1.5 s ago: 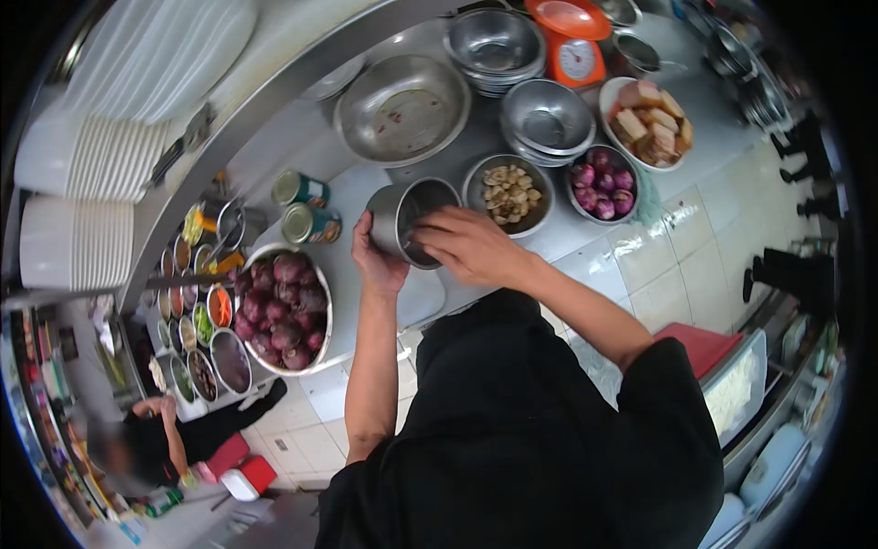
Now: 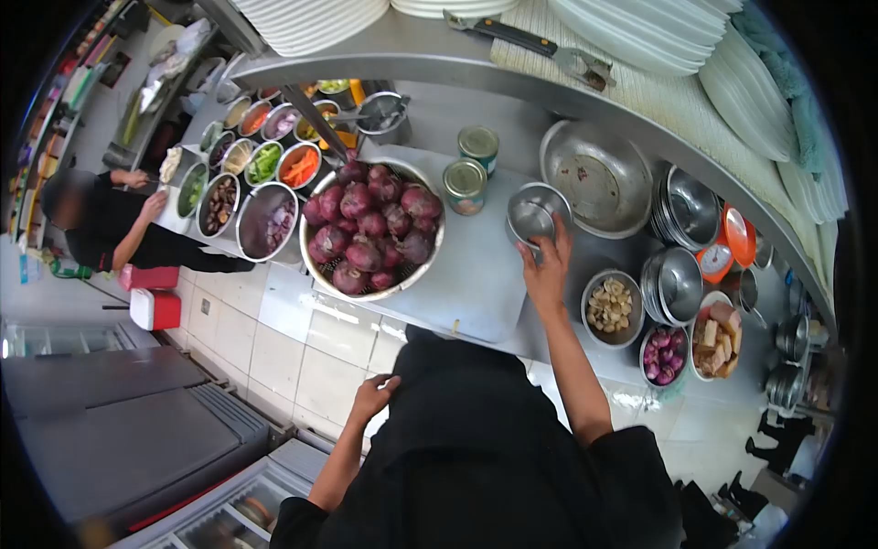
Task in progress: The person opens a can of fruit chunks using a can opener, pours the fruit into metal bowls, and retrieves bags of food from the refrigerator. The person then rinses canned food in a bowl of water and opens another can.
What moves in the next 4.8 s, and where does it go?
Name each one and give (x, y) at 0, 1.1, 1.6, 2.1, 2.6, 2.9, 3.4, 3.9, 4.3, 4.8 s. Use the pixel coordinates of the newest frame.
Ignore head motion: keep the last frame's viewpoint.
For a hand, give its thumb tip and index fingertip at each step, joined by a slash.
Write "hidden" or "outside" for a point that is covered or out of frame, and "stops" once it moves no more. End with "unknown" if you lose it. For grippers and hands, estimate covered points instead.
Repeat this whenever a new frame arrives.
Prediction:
teal-labelled fruit can: (465, 187) (470, 177) (484, 240) (484, 291) stops
black-handled can opener: (532, 44) (608, 109) (592, 311) (572, 317) (548, 318) (533, 332) (557, 354) (544, 344) (542, 332) (534, 313)
left hand: (399, 374)/(394, 380) (481, 205)/(461, 160) (488, 258)/(484, 212) (481, 309)/(512, 278) (505, 278)/(519, 280) (520, 288)/(523, 285) (461, 331)/(467, 307) (451, 335)/(453, 329) (272, 237)/(271, 230) (413, 293)/(405, 282)
right hand: (521, 247)/(531, 241) (596, 138)/(618, 129) (590, 312)/(605, 293) (590, 311)/(580, 308) (580, 351)/(564, 317) (533, 330)/(538, 300) (559, 328)/(554, 333) (543, 320)/(541, 327) (551, 300)/(541, 308) (552, 271)/(520, 270)

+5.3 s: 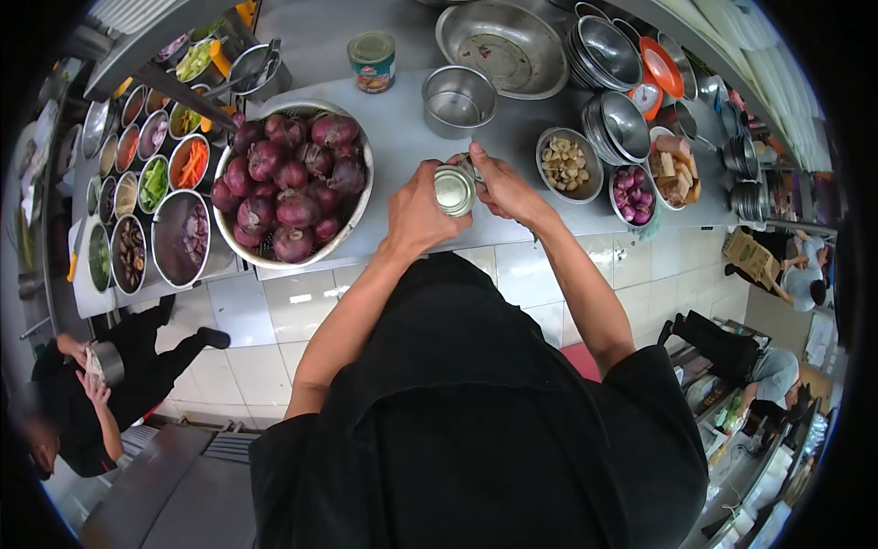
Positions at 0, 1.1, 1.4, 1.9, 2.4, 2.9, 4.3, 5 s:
teal-labelled fruit can: (451, 191) (456, 197) (457, 201) (457, 201) (456, 199) (459, 200) (455, 209) (454, 213)
black-handled can opener: (473, 176) (460, 170) (460, 172) (470, 178) (469, 186) (467, 179) (472, 198) (464, 190)
left hand: (463, 206)/(439, 168) (458, 214)/(446, 176) (459, 216)/(448, 178) (455, 217)/(448, 176) (456, 218)/(440, 181) (450, 220)/(443, 181) (452, 225)/(442, 194) (450, 233)/(448, 192)
right hand: (473, 141)/(454, 173) (464, 154)/(467, 180) (466, 161)/(468, 180) (476, 164)/(461, 174) (465, 163)/(451, 175) (466, 163)/(460, 178) (479, 191)/(457, 179) (468, 181)/(450, 177)

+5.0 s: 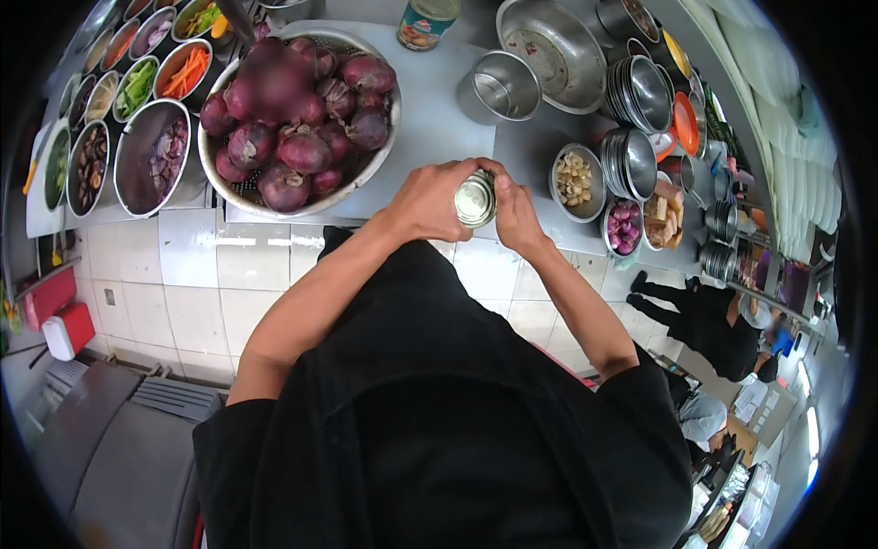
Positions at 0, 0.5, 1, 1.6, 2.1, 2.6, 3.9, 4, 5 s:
left hand: (465, 220)/(475, 179) (469, 219)/(463, 160) (470, 217)/(469, 176) (467, 222)/(484, 179) (458, 218)/(474, 152) (464, 208)/(460, 171) (456, 210)/(460, 156) (455, 214)/(454, 169) (461, 222)/(475, 176)
right hand: (503, 175)/(477, 163) (512, 190)/(487, 169) (508, 186)/(479, 164) (502, 183)/(476, 165) (502, 197)/(485, 162) (501, 183)/(476, 157) stops

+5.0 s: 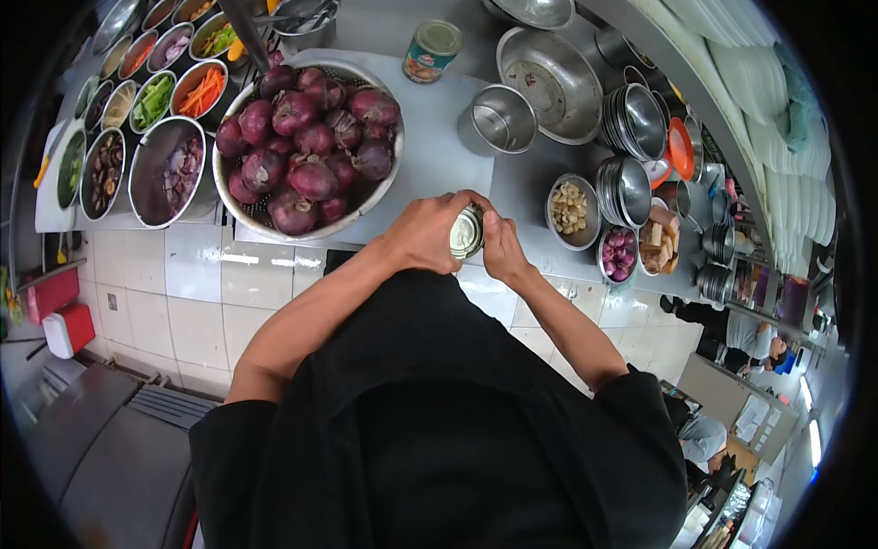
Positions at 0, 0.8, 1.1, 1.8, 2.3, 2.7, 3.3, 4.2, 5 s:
teal-labelled fruit can: (464, 232) (458, 221) (459, 218) (458, 226) (451, 226) (454, 227) (453, 226) (451, 210) (451, 210)
black-handled can opener: (479, 215) (472, 211) (474, 217) (472, 211) (472, 222) (471, 214) (471, 215) (469, 206) (465, 193)
left hand: (458, 250)/(472, 207) (459, 235)/(454, 193) (461, 232)/(457, 197) (454, 243)/(461, 199) (458, 242)/(441, 189) (455, 241)/(451, 204) (454, 243)/(460, 200) (454, 227)/(444, 188) (450, 229)/(449, 187)
right hand: (490, 212)/(465, 194) (487, 210)/(470, 190) (484, 213)/(461, 185) (482, 209)/(458, 188) (488, 217)/(467, 194) (481, 208)/(461, 195) (483, 209)/(457, 182) (482, 203)/(461, 178) (476, 190)/(452, 179)

